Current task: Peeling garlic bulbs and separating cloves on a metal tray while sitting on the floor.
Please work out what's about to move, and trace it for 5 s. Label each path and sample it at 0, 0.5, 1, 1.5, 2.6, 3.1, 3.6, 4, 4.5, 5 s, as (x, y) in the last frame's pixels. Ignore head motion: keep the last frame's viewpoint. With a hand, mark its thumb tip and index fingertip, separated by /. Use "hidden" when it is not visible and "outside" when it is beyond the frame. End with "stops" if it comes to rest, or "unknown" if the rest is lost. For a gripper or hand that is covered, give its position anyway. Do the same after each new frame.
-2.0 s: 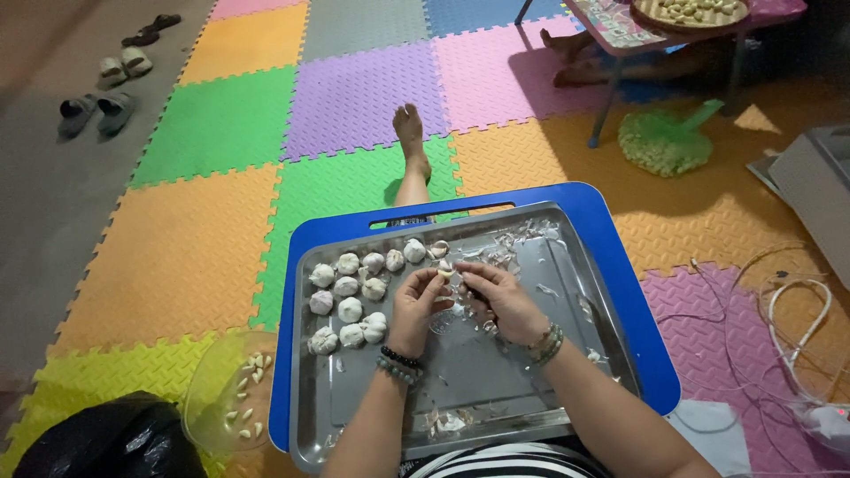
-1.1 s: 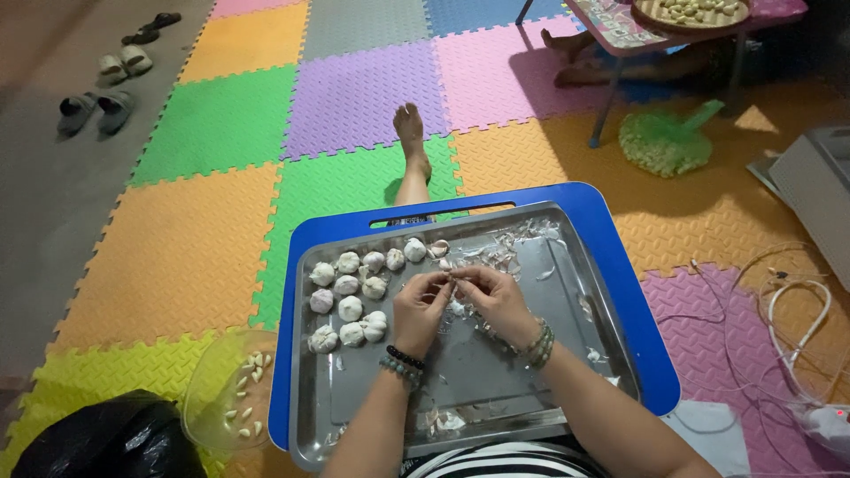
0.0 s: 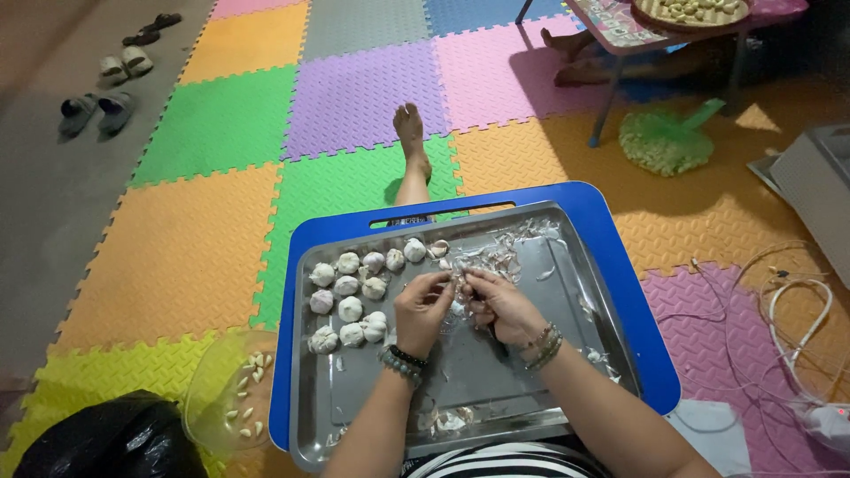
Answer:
pale garlic clove: (452, 276) (441, 271) (442, 271) (454, 280) (237, 319) hidden hidden hidden hidden hidden
small dark-handled knife: (489, 327) (478, 295) hidden hidden hidden hidden hidden (492, 277) (496, 273) (498, 270)
left hand: (455, 284)/(450, 274) (439, 274)/(435, 265) (442, 275)/(437, 271) (454, 282)/(449, 275) (238, 315)/(231, 314) (237, 315)/(230, 322) (421, 262)/(434, 257) (433, 256)/(434, 249) (426, 276)/(414, 271) (442, 240)/(430, 239)
right hand: (468, 276)/(461, 272) (470, 270)/(465, 259) (459, 281)/(452, 271) (469, 272)/(460, 266) (476, 298)/(466, 283) (475, 290)/(469, 278) (480, 282)/(475, 271) (479, 277)/(480, 264) (486, 274)/(484, 262) (488, 267)/(488, 255)

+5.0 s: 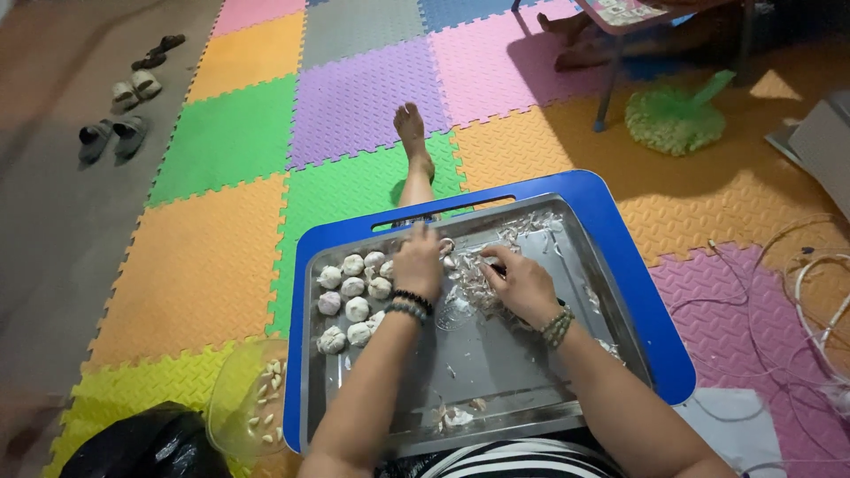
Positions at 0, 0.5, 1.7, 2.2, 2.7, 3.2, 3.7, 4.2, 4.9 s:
pinkish garlic clove: (446, 247) (455, 270) (445, 284) (448, 285) (450, 291) (455, 288) stops
left hand: (441, 242)/(429, 242) (462, 279)/(456, 278) (451, 292)/(442, 287) (451, 293)/(446, 287) (454, 299)/(448, 292) (453, 295)/(448, 285) (456, 294)/(455, 283) (457, 298)/(455, 290) (458, 295)/(455, 282)
right hand: (485, 267)/(486, 255) (490, 268)/(481, 258) (457, 289)/(448, 282) (460, 294)/(449, 284) (459, 292)/(451, 284) (467, 289)/(459, 279) stops

